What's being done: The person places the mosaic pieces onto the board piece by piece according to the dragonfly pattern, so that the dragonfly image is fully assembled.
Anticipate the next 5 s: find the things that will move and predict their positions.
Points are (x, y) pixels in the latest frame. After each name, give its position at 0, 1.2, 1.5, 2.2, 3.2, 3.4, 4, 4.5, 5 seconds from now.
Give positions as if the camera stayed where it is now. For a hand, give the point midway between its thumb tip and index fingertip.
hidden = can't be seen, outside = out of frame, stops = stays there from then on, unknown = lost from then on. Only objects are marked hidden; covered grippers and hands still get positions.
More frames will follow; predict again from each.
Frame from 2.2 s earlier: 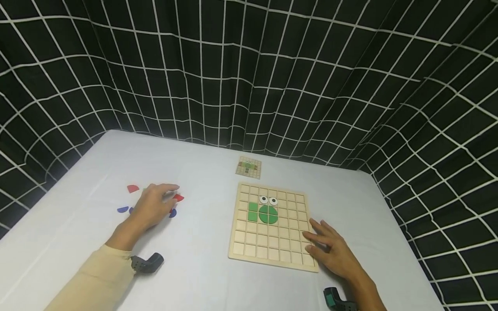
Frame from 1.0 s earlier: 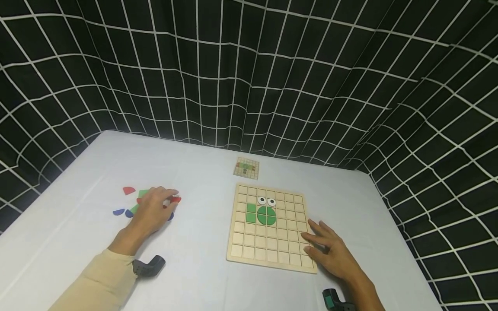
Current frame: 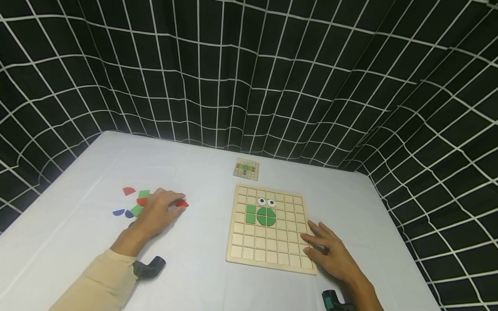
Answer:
red quarter-circle mosaic piece: (183, 204) (185, 205) (187, 200) (217, 196) (240, 205) stops
left hand: (188, 203) (194, 203) (197, 200) (227, 194) (250, 204) (252, 204) (247, 204) (242, 203) (221, 199)

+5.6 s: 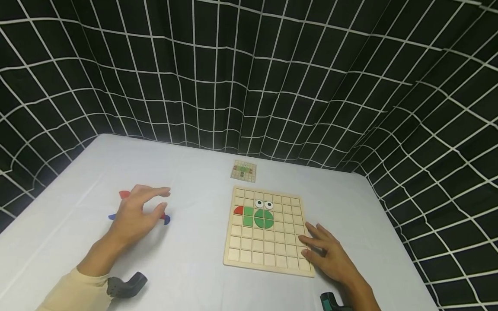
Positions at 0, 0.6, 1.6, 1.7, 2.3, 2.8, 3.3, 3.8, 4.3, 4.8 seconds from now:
red quarter-circle mosaic piece: (160, 214) (160, 214) (163, 215) (163, 215) (163, 209) (184, 206) (216, 208) (234, 212) (237, 217) (238, 218)
left hand: (170, 197) (162, 210) (168, 214) (169, 214) (170, 209) (192, 205) (225, 205) (243, 210) (247, 213) (245, 214)

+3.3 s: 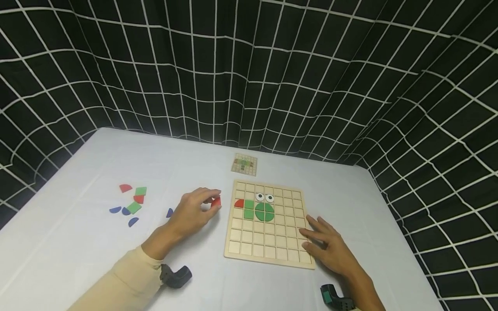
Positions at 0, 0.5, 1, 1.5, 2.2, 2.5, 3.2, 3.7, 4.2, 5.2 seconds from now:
red quarter-circle mosaic piece: (216, 202) (234, 206) (238, 211) stops
green square mosaic piece: (141, 191) (141, 191) (141, 191) (141, 191) (141, 191) (141, 191) (141, 191) (143, 192) (147, 191) (175, 185)
left hand: (225, 199) (244, 204) (247, 207) (245, 208) (237, 202) (209, 191) (144, 185) (144, 189) (148, 189) (175, 186)

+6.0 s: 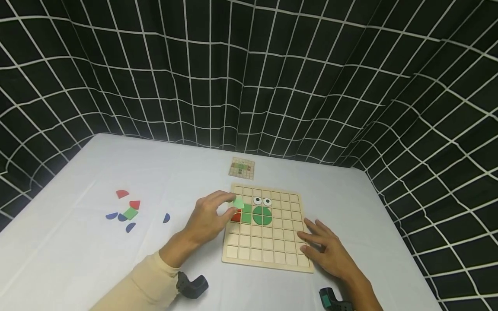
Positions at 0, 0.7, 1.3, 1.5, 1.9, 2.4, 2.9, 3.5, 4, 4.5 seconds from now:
green square mosaic piece: (238, 203) (268, 209) (275, 211) stops
left hand: (241, 203) (273, 207) (280, 208) (281, 208) (282, 209) (283, 210) (266, 201) (194, 195) (141, 199) (132, 208)

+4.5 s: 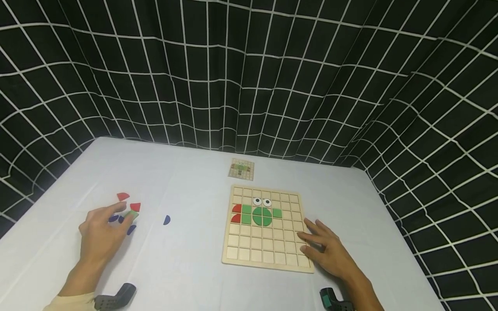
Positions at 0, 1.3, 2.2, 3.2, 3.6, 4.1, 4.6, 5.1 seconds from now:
green square mosaic piece: (131, 214) (140, 212) (184, 206) (255, 210) (273, 215) (279, 223) stops
left hand: (132, 210) (138, 212) (184, 206) (259, 207) (277, 213) (284, 224) stops

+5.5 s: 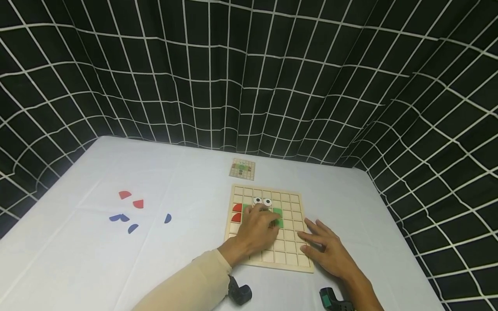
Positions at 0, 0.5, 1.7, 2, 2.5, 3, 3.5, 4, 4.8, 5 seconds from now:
red quarter-circle mosaic piece: (124, 194) (124, 194) (124, 194) (124, 194) (123, 193) (124, 191) (145, 184) (172, 182) (238, 187) (251, 191)
left hand: (284, 223) (257, 205) (126, 179) (116, 184) (124, 193) (123, 191) (144, 184) (173, 181) (242, 186) (254, 190)

